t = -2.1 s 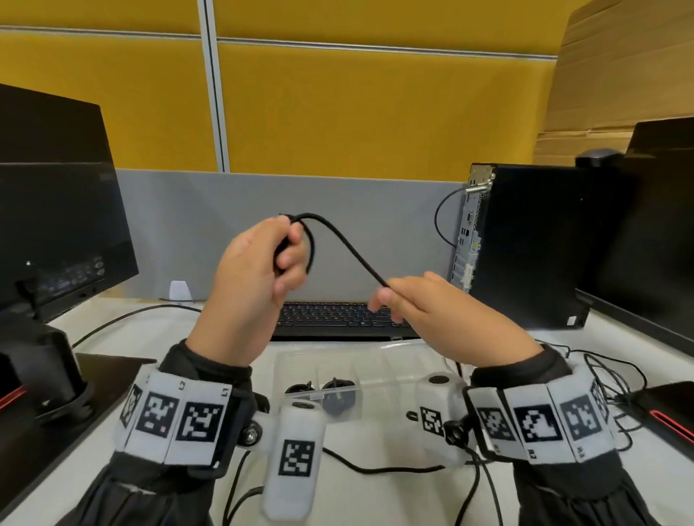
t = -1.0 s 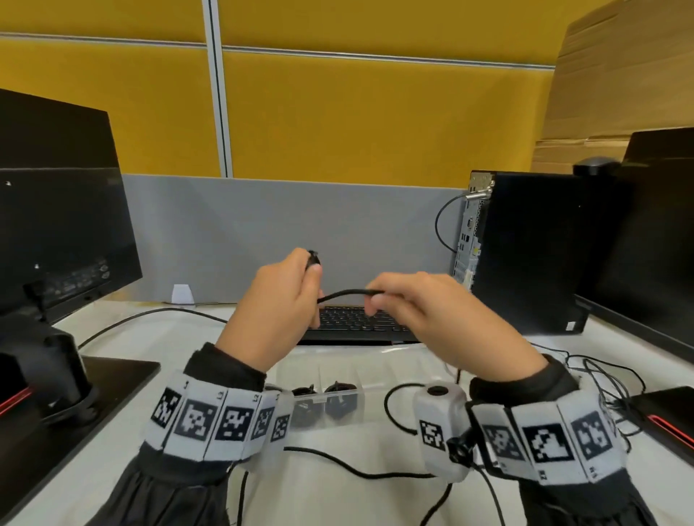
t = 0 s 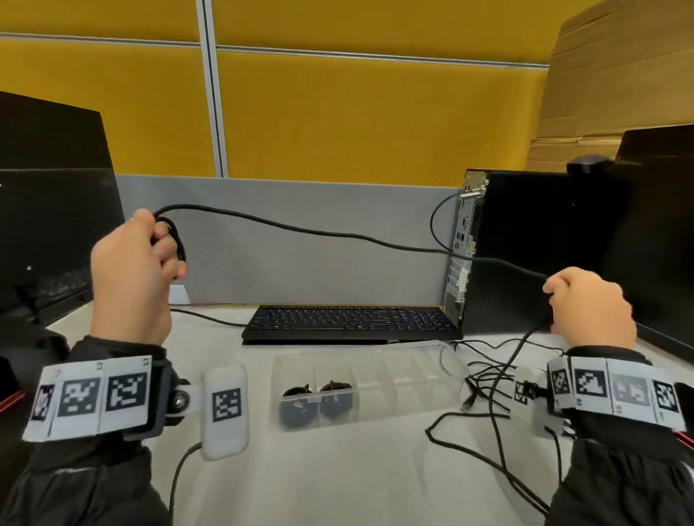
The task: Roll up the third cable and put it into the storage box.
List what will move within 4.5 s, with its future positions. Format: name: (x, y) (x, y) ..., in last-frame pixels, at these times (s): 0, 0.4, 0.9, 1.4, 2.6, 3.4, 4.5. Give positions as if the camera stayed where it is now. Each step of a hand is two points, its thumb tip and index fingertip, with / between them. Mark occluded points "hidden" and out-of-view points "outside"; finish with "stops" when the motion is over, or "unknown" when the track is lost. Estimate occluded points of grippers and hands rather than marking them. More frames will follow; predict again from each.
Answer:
long black cable: (336, 234) (325, 264) (323, 255) (362, 268) (321, 221) (298, 242) (319, 249)
left hand: (149, 215)/(158, 228) (250, 212)/(267, 241) (307, 226)/(336, 217) (332, 282)/(307, 311) (174, 215)/(186, 250) (281, 214)/(322, 213) (317, 240)/(337, 240)
right hand: (557, 281)/(548, 281) (387, 270)/(404, 198) (308, 315)/(301, 333) (407, 266)/(406, 282) (505, 270)/(531, 270) (320, 285)/(304, 291) (316, 321)/(307, 337)

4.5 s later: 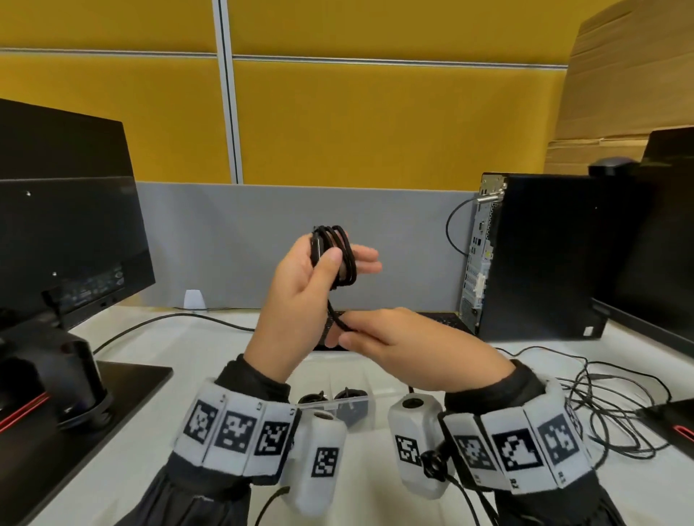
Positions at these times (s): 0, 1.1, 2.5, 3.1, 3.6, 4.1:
long black cable: (337, 256) (364, 362) (413, 235) (351, 235) (341, 281) (324, 290)
left hand: (336, 247)/(355, 247) (286, 259)/(272, 280) (379, 294)/(347, 323) (175, 267)/(171, 295) (208, 225)/(211, 267) (199, 230)/(204, 267)
right hand: (334, 329)/(325, 345) (420, 377)/(425, 380) (460, 189)/(471, 204) (629, 168)/(632, 177) (466, 341)/(445, 319) (369, 421)/(376, 424)

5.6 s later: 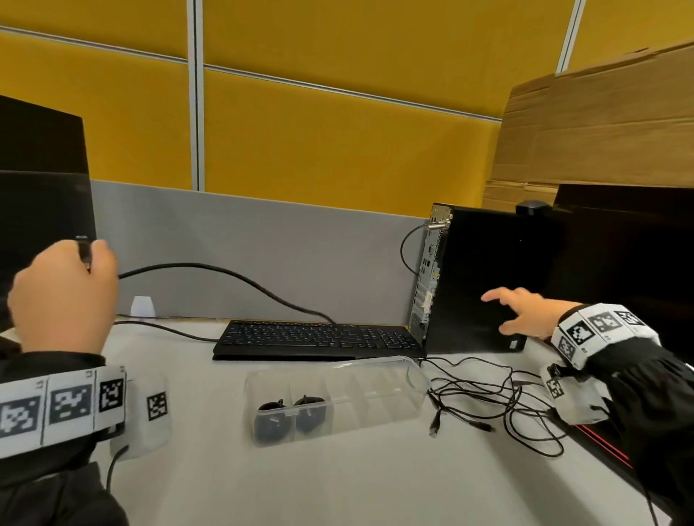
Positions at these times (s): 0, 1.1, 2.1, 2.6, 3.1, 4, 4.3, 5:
long black cable: (239, 277) (335, 298) (248, 273) (325, 306) (329, 251) (253, 274) (281, 268) (315, 254)
left hand: (101, 243)/(91, 285) (332, 279)/(348, 305) (278, 274)/(264, 294) (166, 242)/(156, 273) (192, 239)/(187, 277) (262, 256)/(253, 294) (279, 245)/(288, 281) (287, 228)/(332, 235)
right hand: (495, 327)/(480, 299) (348, 273)/(332, 278) (342, 350)/(343, 365) (436, 347)/(452, 370) (448, 266)/(447, 291) (289, 366)/(288, 338) (332, 285)/(339, 312) (348, 305)/(337, 302)

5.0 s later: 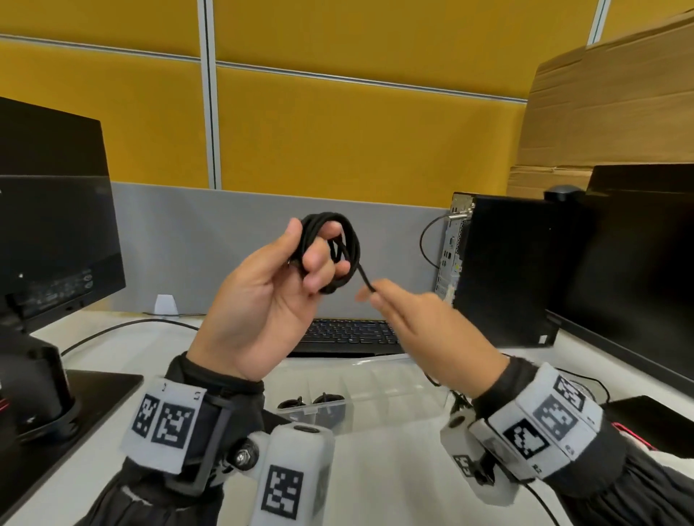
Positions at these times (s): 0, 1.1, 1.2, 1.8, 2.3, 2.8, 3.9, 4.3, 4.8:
long black cable: (329, 249) (149, 233) (156, 232) (290, 247) (335, 255) (331, 280) (232, 260) (224, 258) (311, 270)
left hand: (298, 222)/(346, 228) (104, 208)/(116, 231) (116, 210)/(134, 219) (289, 234)/(301, 255) (326, 240)/(354, 239) (332, 251)/(319, 290) (230, 222)/(235, 257) (217, 220)/(231, 256) (309, 239)/(313, 279)
right hand: (365, 302)/(354, 299) (551, 312)/(543, 318) (550, 324)/(533, 301) (366, 288)/(365, 324) (335, 355)/(348, 370) (440, 265)/(450, 282) (467, 301)/(455, 303) (528, 305)/(516, 301) (367, 291)/(360, 304)

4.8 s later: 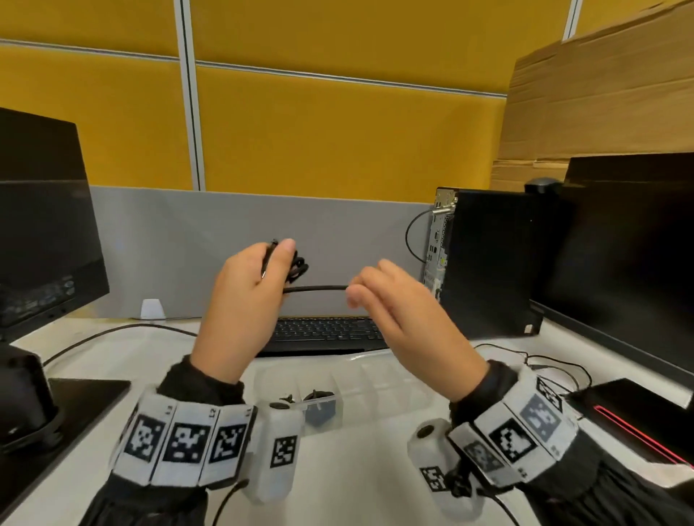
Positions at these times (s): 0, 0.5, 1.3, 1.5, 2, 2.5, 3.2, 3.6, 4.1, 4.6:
long black cable: (292, 267) (278, 246) (266, 226) (234, 211) (312, 269) (327, 280) (335, 297) (339, 297) (331, 291) (339, 293)
left hand: (289, 236)/(295, 275) (274, 230)/(299, 236) (217, 199)/(262, 222) (183, 196)/(226, 202) (317, 257)/(310, 284) (301, 233)/(335, 281) (332, 256)/(335, 316) (346, 275)/(357, 264) (310, 247)/(337, 262) (320, 249)/(349, 260)
right hand: (347, 285)/(342, 299) (300, 319)/(291, 333) (376, 262)/(358, 258) (318, 306)/(307, 296) (318, 291)/(312, 299) (352, 289)/(327, 288) (337, 304)/(323, 289) (337, 284)/(331, 292) (376, 270)/(366, 284) (365, 261)/(348, 259)

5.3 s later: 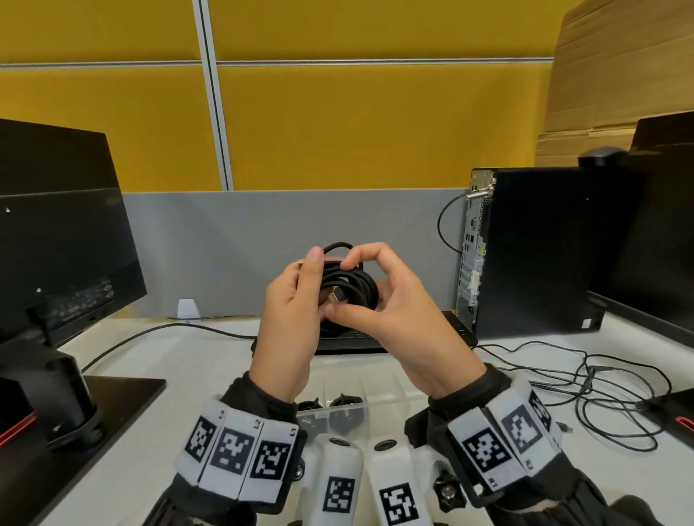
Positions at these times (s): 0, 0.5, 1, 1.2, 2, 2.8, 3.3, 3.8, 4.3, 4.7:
long black cable: (348, 291) (340, 282) (305, 263) (313, 262) (338, 257) (348, 278) (349, 275) (350, 285) (358, 293) (353, 322)
left hand: (314, 249)/(346, 259) (328, 239)/(346, 252) (288, 226)/(300, 232) (316, 243)/(295, 227) (360, 260)/(334, 230) (339, 251)/(345, 250) (331, 245)/(349, 251) (336, 254)/(346, 262) (377, 290)/(353, 256) (380, 356)/(392, 318)
right hand: (323, 310)/(341, 269) (341, 273)/(346, 268) (336, 276)/(353, 275) (348, 275)/(336, 269) (346, 270)/(353, 296) (393, 263)/(394, 292) (376, 250)/(355, 247) (343, 266)/(355, 260) (354, 276)/(373, 300) (337, 300)/(347, 323)

